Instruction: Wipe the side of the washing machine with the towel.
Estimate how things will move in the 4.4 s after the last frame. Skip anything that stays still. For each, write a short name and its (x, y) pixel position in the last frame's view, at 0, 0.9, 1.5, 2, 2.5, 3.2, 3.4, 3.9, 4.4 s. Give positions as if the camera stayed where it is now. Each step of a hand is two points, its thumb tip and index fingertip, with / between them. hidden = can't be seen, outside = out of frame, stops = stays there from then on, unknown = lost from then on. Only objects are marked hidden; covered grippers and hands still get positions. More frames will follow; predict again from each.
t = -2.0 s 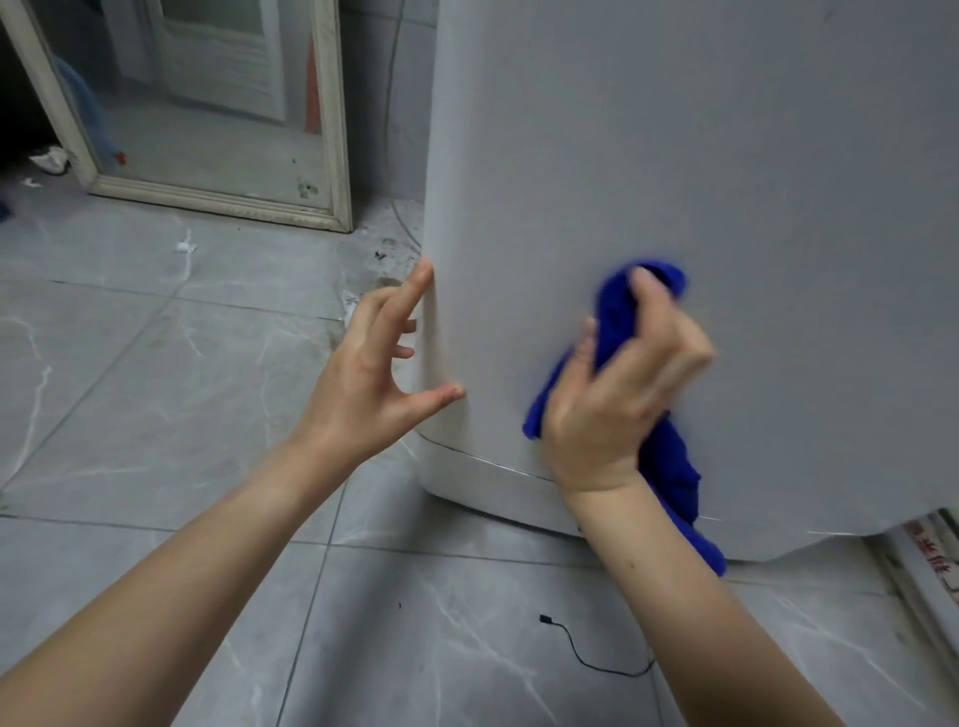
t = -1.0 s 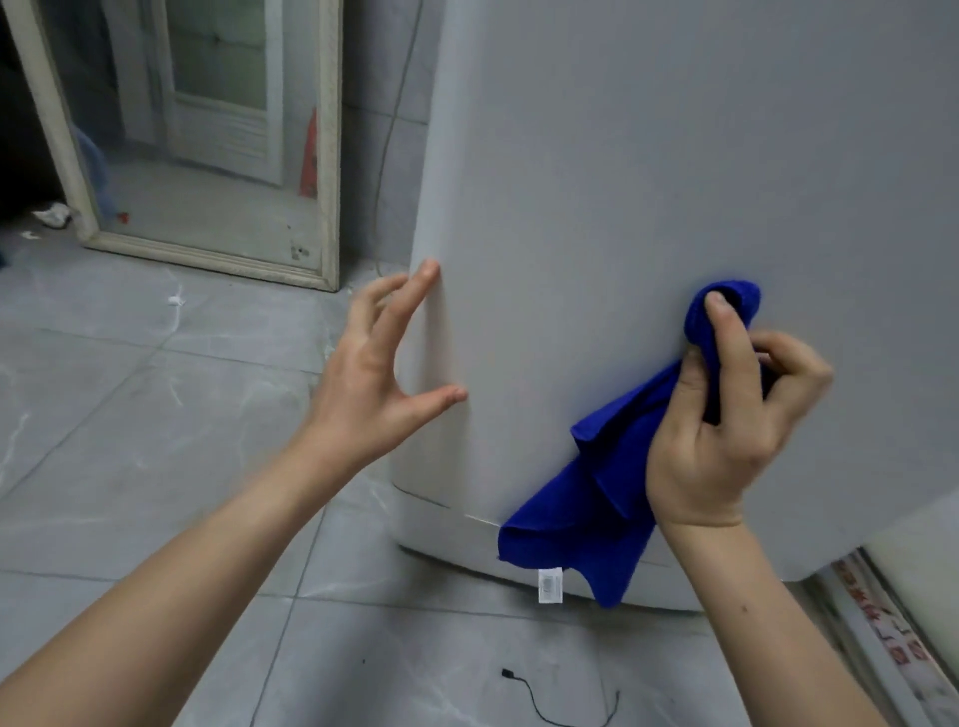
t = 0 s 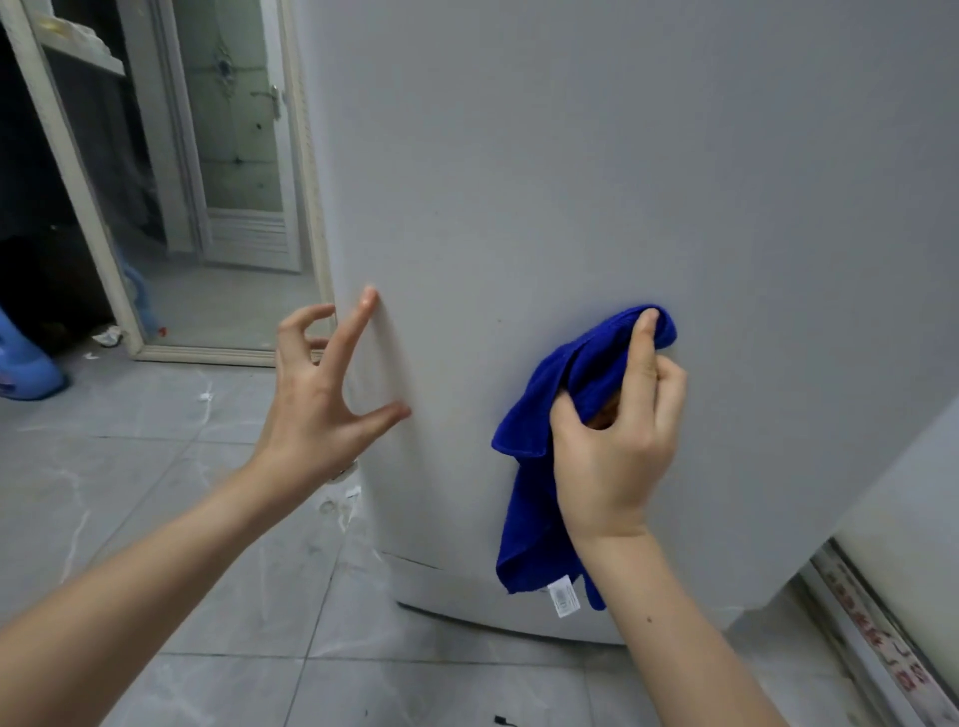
blue towel: (539, 435) (473, 500) (400, 495) (382, 537) (395, 548) (588, 575) (615, 592) (584, 599) (664, 630)
left hand: (403, 409)/(369, 290) (407, 420)/(339, 322) (392, 467)/(337, 389) (389, 485)/(345, 399) (402, 499)/(345, 416) (513, 506)/(438, 429) (499, 502)/(423, 426) (538, 510)/(509, 443) (550, 516)/(513, 447)
right hand: (574, 389)/(647, 321) (456, 512)/(550, 444) (385, 497)/(475, 455) (378, 541)/(455, 504) (414, 540)/(453, 493) (610, 572)/(673, 524) (655, 584)/(721, 545) (605, 577)/(671, 541) (693, 611)/(700, 596)

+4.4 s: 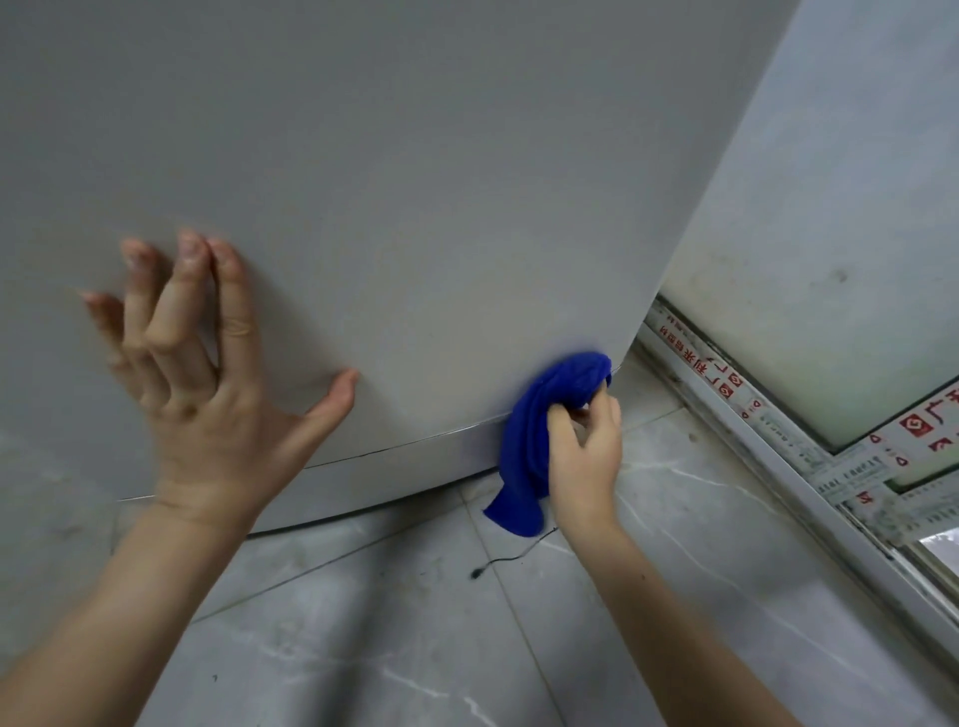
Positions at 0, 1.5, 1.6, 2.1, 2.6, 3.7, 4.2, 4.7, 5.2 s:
blue towel: (529, 435) (531, 458) (497, 467) (407, 489) (432, 493) (209, 548) (218, 491) outside hidden
left hand: (338, 351)/(199, 243) (356, 366)/(233, 260) (344, 380)/(243, 284) (270, 436)/(200, 370) (265, 439)/(202, 374) (155, 462)/(17, 385) (142, 432)/outside outside unknown
right hand: (554, 402)/(558, 384) (563, 403)/(588, 380) (522, 422)/(556, 396) (429, 452)/(463, 425) (458, 433)/(500, 411) (225, 490)/(300, 478) (245, 414)/(323, 416) outside unknown

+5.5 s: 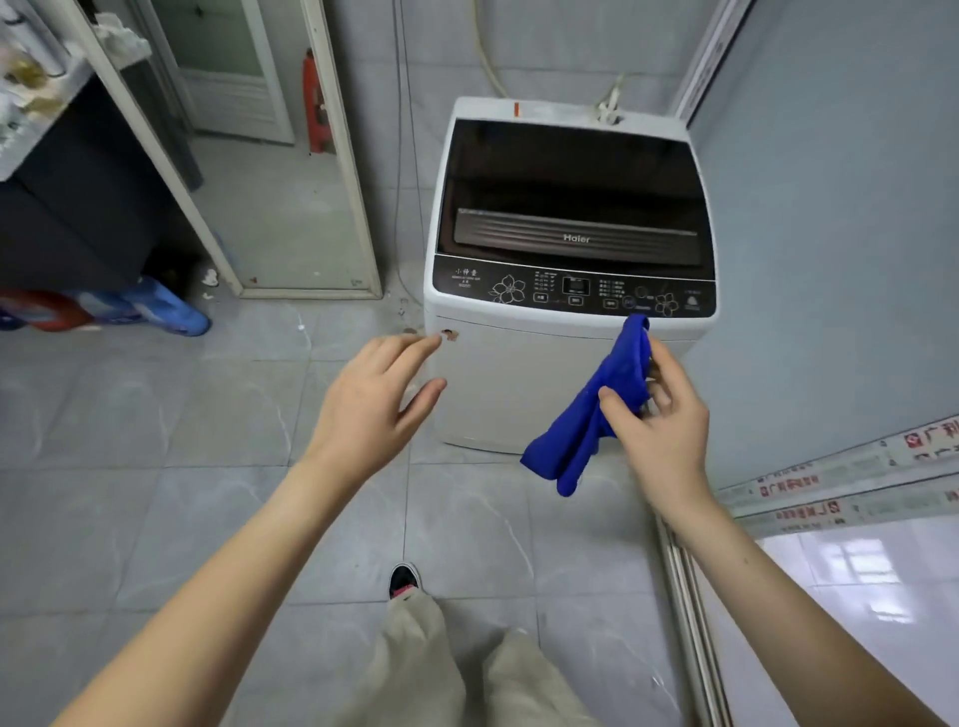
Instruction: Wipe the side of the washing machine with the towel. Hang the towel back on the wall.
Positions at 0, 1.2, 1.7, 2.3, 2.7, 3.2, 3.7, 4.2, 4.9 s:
blue towel: (587, 412) (616, 528) (323, 552) outside outside outside outside outside hidden
left hand: (438, 376)/(432, 341) (459, 589)/(432, 531) outside/(29, 643) outside outside outside outside outside unknown
right hand: (603, 392)/(636, 333) (629, 524)/(647, 442) (320, 546)/(272, 456) outside outside outside outside outside unknown

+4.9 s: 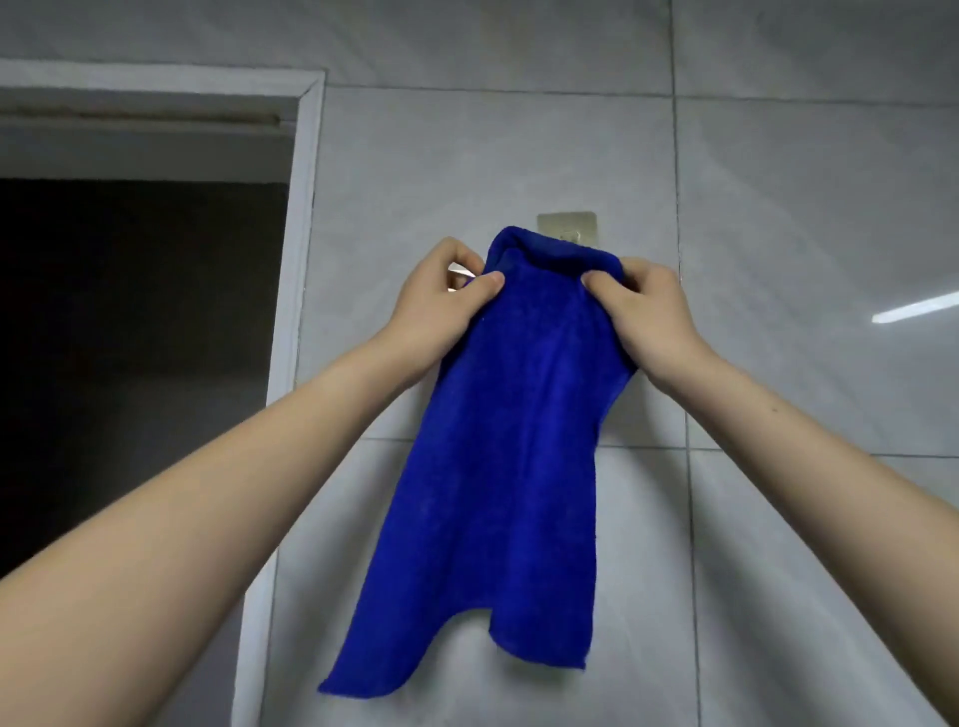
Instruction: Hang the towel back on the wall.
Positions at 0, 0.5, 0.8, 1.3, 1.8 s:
blue towel: (502, 457) (584, 420) (554, 454) (597, 469) (572, 448)
left hand: (498, 274)/(484, 278) (538, 263)/(538, 234) (551, 289)/(557, 288) (559, 314)/(561, 295) (553, 413)/(545, 370)
right hand: (591, 279)/(595, 304) (614, 266)/(630, 269) (607, 304)/(622, 299) (593, 310)/(577, 286) (634, 429)/(620, 385)

